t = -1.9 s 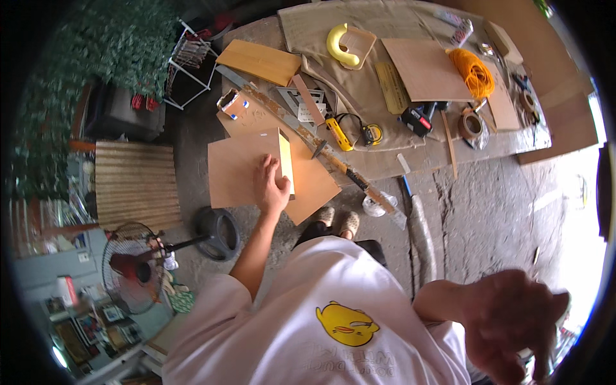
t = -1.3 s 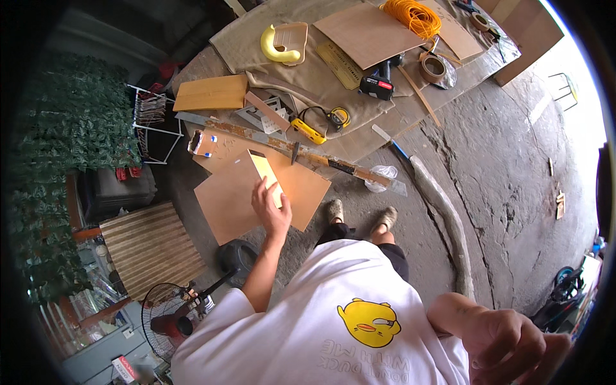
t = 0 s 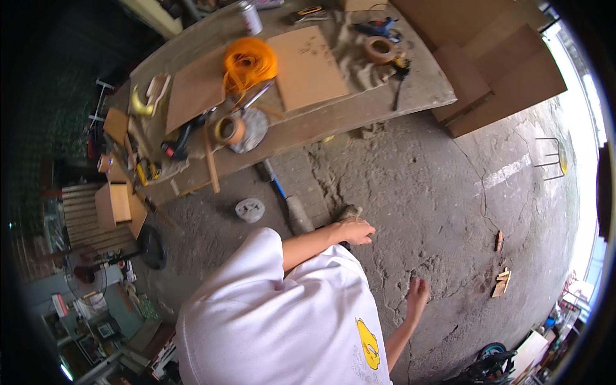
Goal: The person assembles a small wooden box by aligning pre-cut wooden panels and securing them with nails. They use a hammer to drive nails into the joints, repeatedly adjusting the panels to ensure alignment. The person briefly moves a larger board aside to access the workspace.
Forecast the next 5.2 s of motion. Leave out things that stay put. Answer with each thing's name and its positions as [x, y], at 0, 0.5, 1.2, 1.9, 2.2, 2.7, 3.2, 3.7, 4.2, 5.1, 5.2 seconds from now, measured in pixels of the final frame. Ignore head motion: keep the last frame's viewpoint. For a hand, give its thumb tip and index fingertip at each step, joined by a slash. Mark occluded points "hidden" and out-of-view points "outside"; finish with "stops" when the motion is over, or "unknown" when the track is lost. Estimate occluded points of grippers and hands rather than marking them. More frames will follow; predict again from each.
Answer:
left hand: [368, 241]/[369, 233] [437, 168]/[434, 165] [466, 78]/[463, 80] outside outside outside outside outside outside outside outside
right hand: [416, 278]/[411, 284] [419, 267]/[417, 269] [497, 88]/[495, 87] [449, 48]/[453, 52] outside outside outside outside outside outside outside

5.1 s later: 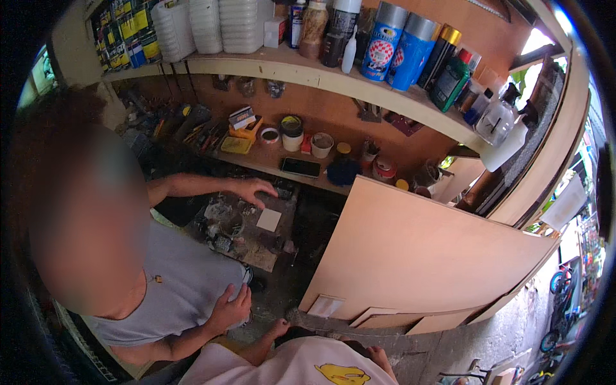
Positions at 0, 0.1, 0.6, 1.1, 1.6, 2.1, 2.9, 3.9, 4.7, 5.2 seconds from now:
left hand: [291, 323]/[286, 325] [294, 323]/[290, 325] [295, 330]/[289, 331] [346, 328]/[341, 329] [394, 321]/[386, 320] [424, 330]/[419, 330] [502, 314]/[498, 314] [544, 319]/[542, 319] [525, 358]/[526, 356] unknown
right hand: [366, 348]/[366, 349] [368, 349]/[369, 350] [372, 356]/[370, 359] [391, 370]/[389, 371] [395, 382]/[391, 382] [441, 373]/[437, 374] [513, 345]/[511, 347] [535, 345]/[533, 347] unknown

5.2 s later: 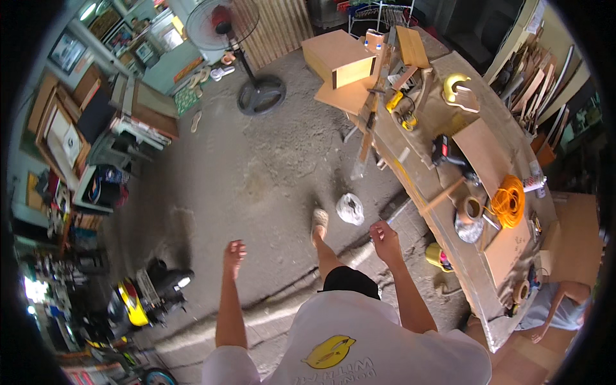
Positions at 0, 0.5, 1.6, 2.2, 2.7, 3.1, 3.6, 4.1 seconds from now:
hammer with wooden handle and black grip: [370, 123] [370, 123] [370, 123] [370, 123] [370, 123] [371, 122] [376, 134] [387, 126]
small metal nail: hidden hidden [371, 62] [357, 66] [339, 73] [348, 69] [357, 65] [359, 66]
left hand: [239, 243]/[241, 242] [271, 123]/[272, 124] [284, 24]/[290, 30] [334, 40]/[339, 34] [333, 74]/[338, 66] [343, 66]/[345, 63] [355, 63]/[355, 62] [357, 66]/[356, 64]
right hand: [372, 227]/[372, 226] [361, 104]/[361, 105] [372, 63]/[375, 62] [365, 51]/[367, 46] [336, 76]/[342, 71] [363, 105]/[375, 104] [373, 122]/[380, 121] [370, 102]/[374, 105]

